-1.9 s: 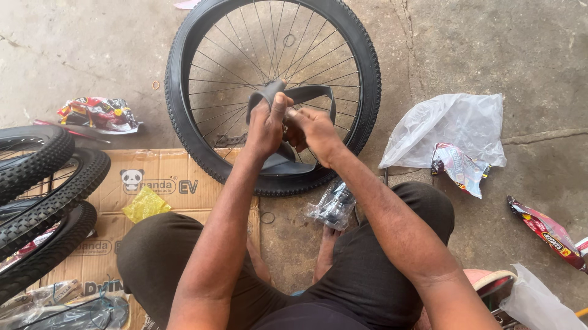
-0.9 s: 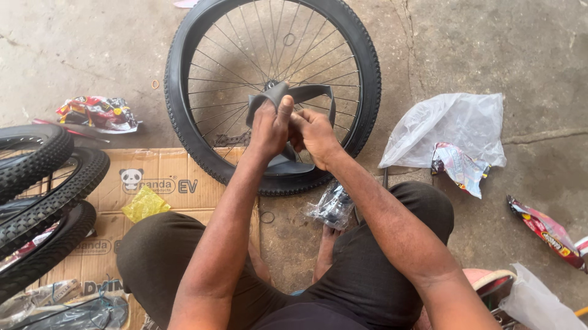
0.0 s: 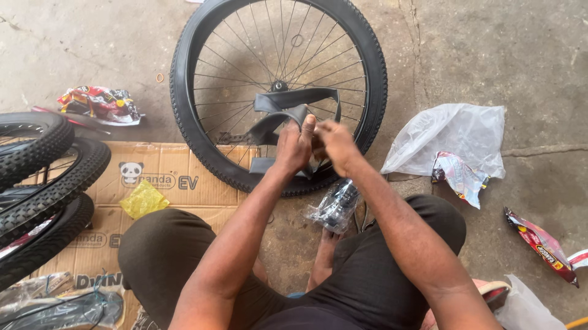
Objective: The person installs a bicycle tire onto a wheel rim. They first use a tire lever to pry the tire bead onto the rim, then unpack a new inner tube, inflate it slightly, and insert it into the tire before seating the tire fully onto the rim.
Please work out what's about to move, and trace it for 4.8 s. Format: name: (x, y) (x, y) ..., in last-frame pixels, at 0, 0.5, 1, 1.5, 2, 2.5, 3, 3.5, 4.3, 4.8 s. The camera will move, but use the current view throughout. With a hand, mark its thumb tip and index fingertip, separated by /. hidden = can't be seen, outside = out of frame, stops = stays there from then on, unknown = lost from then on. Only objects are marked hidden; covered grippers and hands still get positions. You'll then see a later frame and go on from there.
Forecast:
left hand: (310, 117)/(307, 118) (302, 106)/(298, 101) (301, 104)/(296, 94) (302, 102)/(297, 96) (300, 99)/(295, 90) (299, 99)/(295, 95) (297, 99)/(295, 92) (297, 98)/(293, 88) (290, 95)/(291, 88) (324, 109)/(302, 79)
right hand: (315, 130)/(311, 133) (307, 130)/(306, 125) (308, 124)/(305, 131) (307, 118)/(306, 124) (307, 120)/(305, 124) (307, 123)/(305, 123) (308, 123)/(305, 121) (307, 122)/(304, 120) (318, 112)/(313, 115) (297, 133)/(307, 121)

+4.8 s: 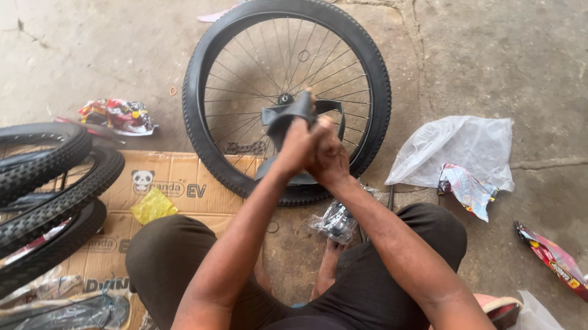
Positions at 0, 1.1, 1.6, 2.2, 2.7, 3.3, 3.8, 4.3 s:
bicycle wheel with black knobby tire: (287, 101) (287, 101) (287, 101) (287, 101) (287, 101) (287, 106) (295, 97) (330, 94)
flat dark grey inner tube: (294, 130) (354, 72) (321, 122) (326, 127) (315, 125) (318, 129) (330, 111) (358, 108)
left hand: (329, 121)/(308, 93) (219, 145)/(190, 137) (241, 199)/(231, 189) (264, 141)/(257, 147) (207, 124)/(194, 119) (222, 185)/(244, 175) (254, 192)/(257, 172) (290, 195)/(297, 167)
right hand: (304, 145)/(314, 132) outside (245, 163)/(237, 155) (268, 181)/(266, 178) (262, 176)/(256, 167) (255, 185)/(247, 184) (292, 188)/(288, 185) (319, 183)/(312, 177)

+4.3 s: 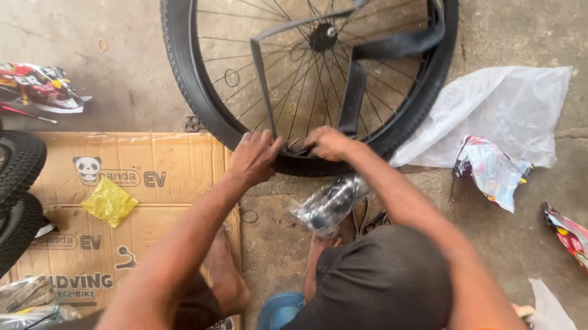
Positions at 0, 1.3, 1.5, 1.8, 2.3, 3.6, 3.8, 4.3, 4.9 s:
bicycle wheel with black knobby tire: (317, 37) (319, 45) (319, 42) (319, 40) (318, 39) (315, 50) stops
flat dark grey inner tube: (358, 53) (361, 64) (360, 63) (361, 61) (363, 59) (359, 69) stops
left hand: (271, 171)/(279, 137) (267, 160)/(268, 152) (294, 182)/(293, 165) (286, 175)/(285, 157) (286, 169)/(289, 156) (86, 97)/(82, 86) (164, 175)/(159, 168) (218, 221)/(210, 215) (172, 245)/(142, 221)
right hand: (307, 155)/(299, 146) (326, 157)/(307, 162) (317, 159)/(305, 159) (298, 153)/(304, 147) (289, 149)/(300, 148) (361, 111)/(350, 110) (522, 305)/(495, 288) outside (377, 239)/(370, 230)

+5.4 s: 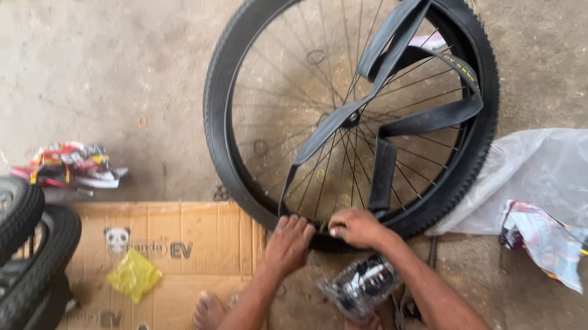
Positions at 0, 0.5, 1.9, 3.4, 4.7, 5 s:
bicycle wheel with black knobby tire: (350, 115) (347, 114) (351, 111) (335, 108) (347, 120) (346, 121)
left hand: (307, 245)/(308, 233) (310, 234)/(312, 229) (210, 293)/(206, 292) (232, 291)/(209, 290) (316, 248)/(312, 241) (314, 246)/(312, 246)
right hand: (335, 233)/(337, 229) (321, 224)/(327, 218) (317, 219)/(322, 209) (316, 218)/(320, 212) (332, 259)/(336, 244) (340, 252)/(326, 241)

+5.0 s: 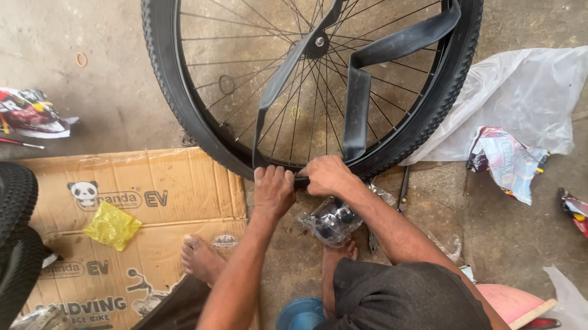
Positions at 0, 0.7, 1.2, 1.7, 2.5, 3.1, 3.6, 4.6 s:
flat dark grey inner tube: (358, 62) (357, 64) (354, 60) (357, 60) (366, 72) (381, 72) (378, 71) (380, 78)
right hand: (315, 184)/(301, 176) (317, 190)/(302, 177) (310, 186)/(305, 174) (339, 160)/(342, 157) (359, 141)/(360, 142) (344, 168)/(333, 172) (306, 184)/(311, 181) (321, 195)/(309, 186)

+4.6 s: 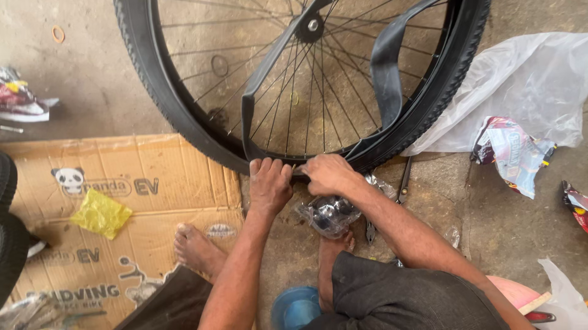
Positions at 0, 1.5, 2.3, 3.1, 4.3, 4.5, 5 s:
bicycle wheel with black knobby tire: (307, 29) (309, 20) (308, 17) (308, 21) (308, 23) (307, 21) (310, 24)
flat dark grey inner tube: (383, 60) (381, 39) (384, 40) (383, 51) (384, 53) (385, 50) (388, 55)
left hand: (284, 174)/(284, 176) (290, 166)/(289, 160) (290, 167)/(289, 166) (281, 168)/(282, 159) (284, 167)/(283, 161) (282, 169)/(282, 165) (280, 172)/(282, 173)
right hand: (319, 183)/(306, 174) (309, 170)/(308, 162) (311, 172)/(298, 160) (310, 177)/(293, 163) (308, 177)/(294, 162) (306, 182)/(309, 170) (343, 154)/(337, 155)

